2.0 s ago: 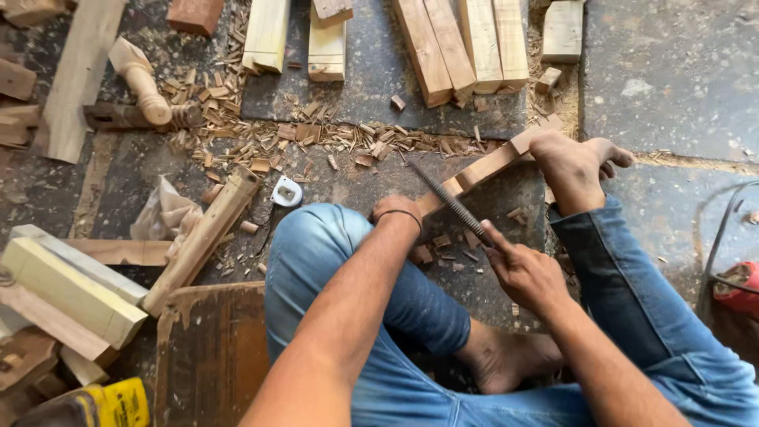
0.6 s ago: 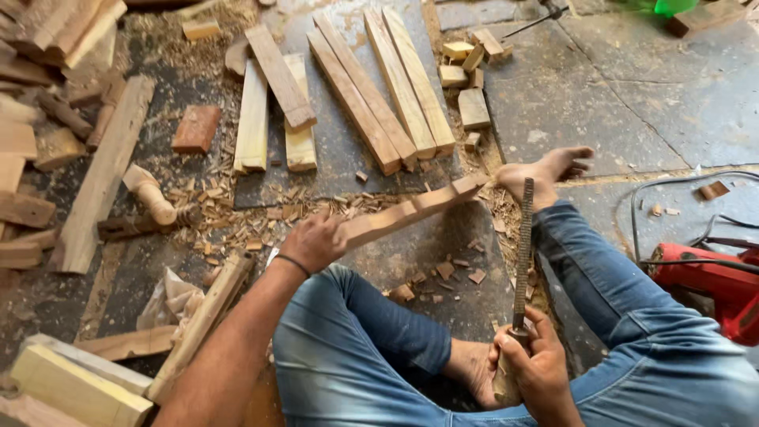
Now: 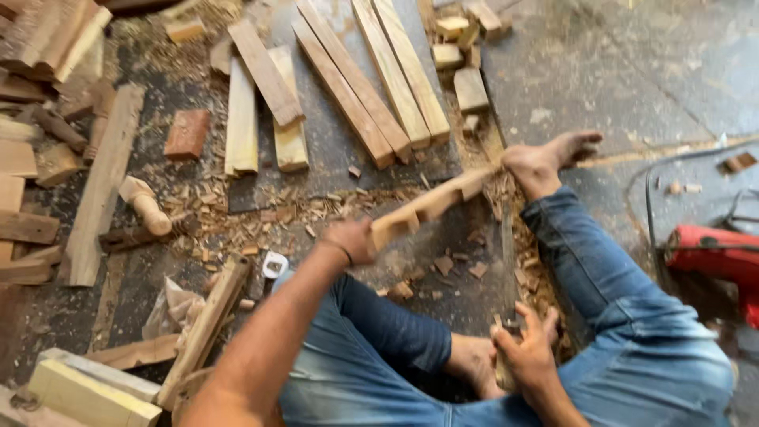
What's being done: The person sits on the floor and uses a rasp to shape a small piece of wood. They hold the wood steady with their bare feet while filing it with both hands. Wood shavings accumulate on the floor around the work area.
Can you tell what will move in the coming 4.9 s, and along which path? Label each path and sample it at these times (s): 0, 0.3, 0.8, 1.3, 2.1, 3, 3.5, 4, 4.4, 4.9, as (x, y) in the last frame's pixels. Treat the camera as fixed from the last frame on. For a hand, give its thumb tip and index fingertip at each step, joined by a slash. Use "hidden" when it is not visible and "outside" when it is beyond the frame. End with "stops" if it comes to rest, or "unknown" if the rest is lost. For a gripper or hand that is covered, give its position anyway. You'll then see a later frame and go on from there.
metal rasp with wooden handle: (508, 291) (504, 297) (534, 295) (481, 244) (410, 207) (397, 205) (370, 170) (385, 195) (408, 218) (414, 206)
wooden piece with scalloped edge: (425, 206) (410, 216) (398, 210) (403, 208) (393, 198) (400, 200) (392, 190) (389, 205) (401, 212) (398, 197)
left hand: (371, 247)/(366, 222) (364, 249)/(362, 223) (355, 257)/(351, 234) (364, 242)/(348, 219) (352, 209)/(352, 211) (354, 216)/(353, 217) (356, 220)/(353, 221) stops
right hand: (490, 327)/(507, 303) (488, 329)/(505, 305) (503, 358)/(521, 325) (478, 299)/(488, 264) (431, 230)/(421, 206) (420, 220)/(413, 203) (398, 195)/(391, 185) (418, 210)/(409, 201) (439, 226)/(427, 217) (434, 213)/(424, 204)

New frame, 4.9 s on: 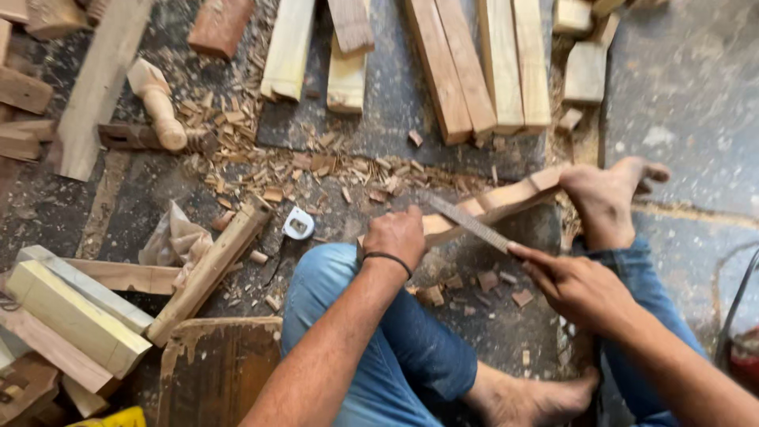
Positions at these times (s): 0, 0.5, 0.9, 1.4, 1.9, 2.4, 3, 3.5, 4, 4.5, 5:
metal rasp with wooden handle: (489, 235) (462, 187) (455, 180) (444, 190) (450, 176) (476, 207) (462, 196) (625, 241) (564, 238) (529, 256) (480, 232)
wooden piece with scalloped edge: (468, 213) (466, 198) (464, 195) (466, 198) (459, 202) (468, 207) (479, 206) (472, 200) (476, 182) (464, 195) (469, 204)
left hand: (412, 229)/(406, 223) (411, 226)/(406, 219) (412, 226)/(405, 220) (408, 223)/(401, 216) (407, 228)/(398, 217) (411, 229)/(401, 216) (416, 239)/(405, 221) (418, 224)/(400, 181) (411, 215)/(391, 177) (405, 226)/(391, 189) (400, 239)/(396, 193)
right hand: (514, 254)/(501, 234) (499, 221)/(486, 200) (499, 221)/(485, 201) (492, 221)/(478, 205) (491, 213)/(478, 197) (502, 226)/(487, 209) (499, 226)/(486, 207) (595, 285)/(592, 281) (568, 285)/(556, 277) (523, 307)/(532, 261) (485, 282)/(493, 245)

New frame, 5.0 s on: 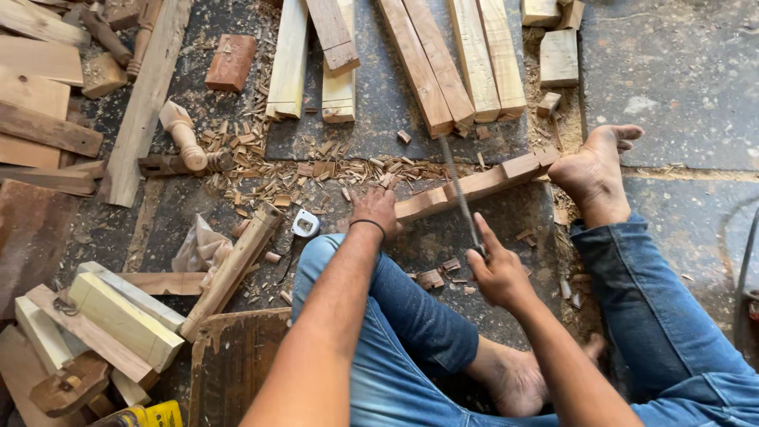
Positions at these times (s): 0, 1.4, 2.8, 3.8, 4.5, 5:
metal rasp with wooden handle: (465, 211) (450, 183) (441, 228) (434, 222) (424, 181) (464, 182)
left hand: (397, 227)/(391, 184) (398, 221)/(397, 207) (394, 222)/(392, 216) (396, 214)/(395, 209) (395, 210)/(394, 205) (393, 214)/(391, 203)
right hand: (473, 258)/(479, 223) (466, 220)/(470, 190) (458, 265)/(450, 231) (460, 253)/(452, 215) (443, 215)/(431, 183) (469, 216)/(470, 193)

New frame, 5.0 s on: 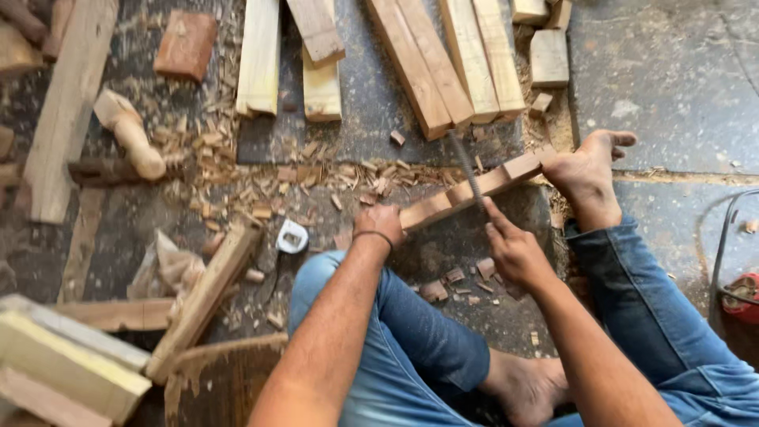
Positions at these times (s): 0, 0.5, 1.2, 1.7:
metal rasp with wooden handle: (476, 190) (474, 229) (566, 275) (705, 234)
wooden piece with scalloped edge: (463, 195) (464, 188) (453, 182) (465, 195)
left hand: (399, 223)/(394, 211) (407, 226)/(402, 204) (405, 220)/(395, 188) (408, 237)/(399, 192)
right hand: (483, 223)/(482, 200) (486, 270)/(486, 236) (556, 311)/(559, 283) (683, 249)/(696, 232)

